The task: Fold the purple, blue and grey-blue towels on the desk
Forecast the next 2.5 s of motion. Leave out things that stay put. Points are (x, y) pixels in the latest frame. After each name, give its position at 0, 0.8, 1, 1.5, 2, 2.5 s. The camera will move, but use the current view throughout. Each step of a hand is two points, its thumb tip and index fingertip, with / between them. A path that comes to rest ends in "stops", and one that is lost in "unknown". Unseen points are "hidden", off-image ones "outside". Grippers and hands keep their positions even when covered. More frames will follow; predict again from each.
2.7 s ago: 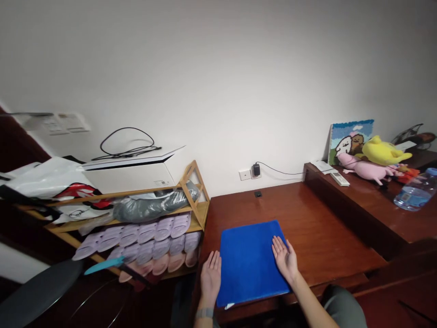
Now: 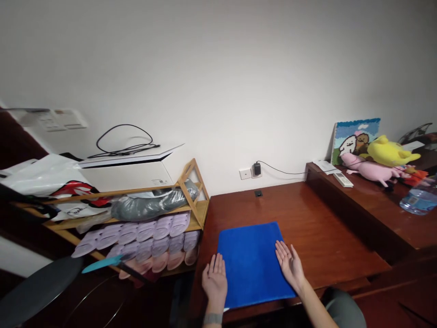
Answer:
left hand: (212, 262)/(213, 253) (220, 233)/(225, 227) (237, 227)/(242, 222) (228, 230)/(233, 224) (213, 233)/(218, 227) (204, 258)/(205, 252)
right hand: (289, 244)/(282, 240) (282, 232)/(275, 229) (275, 220)/(270, 218) (282, 221)/(277, 219) (282, 219)/(276, 219) (283, 261)/(278, 254)

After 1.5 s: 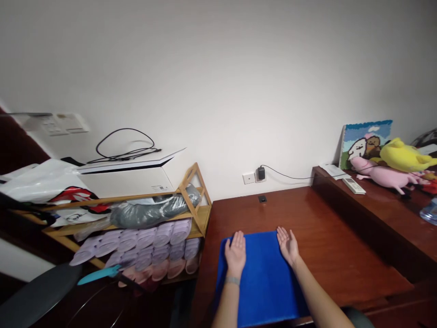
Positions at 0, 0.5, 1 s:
left hand: (231, 238)/(236, 231) (215, 241)/(221, 235) (205, 269)/(206, 262)
right hand: (288, 229)/(283, 227) (288, 227)/(281, 227) (291, 275)/(285, 267)

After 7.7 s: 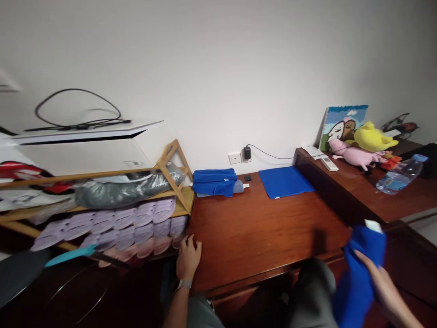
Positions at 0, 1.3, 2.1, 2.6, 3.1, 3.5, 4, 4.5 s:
blue towel: hidden (213, 208) (242, 237) (250, 239) (238, 234) (250, 224) (250, 222) (252, 239)
left hand: (196, 241)/(193, 235) (192, 246)/(191, 238) (233, 234)/(233, 217) (197, 196)/(198, 192) (133, 214)/(136, 210) (165, 197)/(167, 196) (170, 259)/(176, 249) (179, 288)/(190, 274)

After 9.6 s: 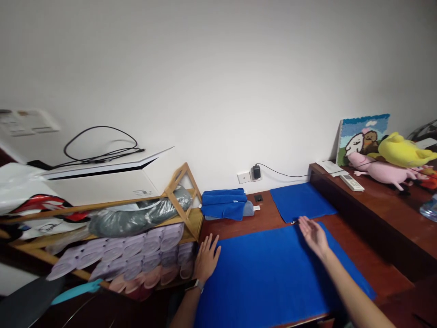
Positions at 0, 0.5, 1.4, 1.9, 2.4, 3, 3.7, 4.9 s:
left hand: (220, 246)/(219, 235) (214, 253)/(212, 241) (210, 252)/(209, 241) (248, 250)/(255, 242) (185, 298)/(191, 279) (179, 315)/(189, 295) (216, 301)/(219, 286) (203, 254)/(204, 245)
right hand: (306, 223)/(304, 217) (320, 226)/(318, 221) (330, 225)/(328, 221) (284, 248)/(278, 242) (356, 250)/(348, 240) (343, 270)/(333, 259) (313, 269)/(304, 259) (337, 221)/(334, 221)

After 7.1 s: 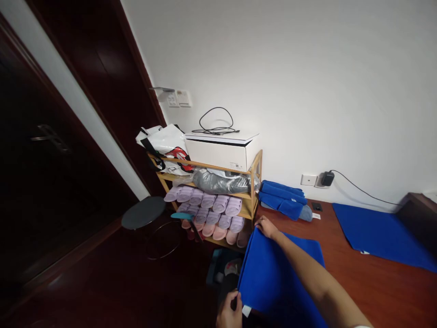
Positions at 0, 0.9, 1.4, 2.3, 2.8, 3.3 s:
blue towel: (277, 278) (307, 257) outside (312, 286) (317, 284) (317, 284)
left hand: (237, 294)/(239, 294) (256, 240)/(249, 235) (312, 300)/(300, 295) (262, 254)/(266, 258) (297, 257)/(301, 250) (296, 263)/(292, 247)
right hand: (257, 225)/(253, 225) (376, 235)/(359, 228) outside (328, 284)/(325, 267) (337, 272)/(339, 258) (348, 247)/(342, 241)

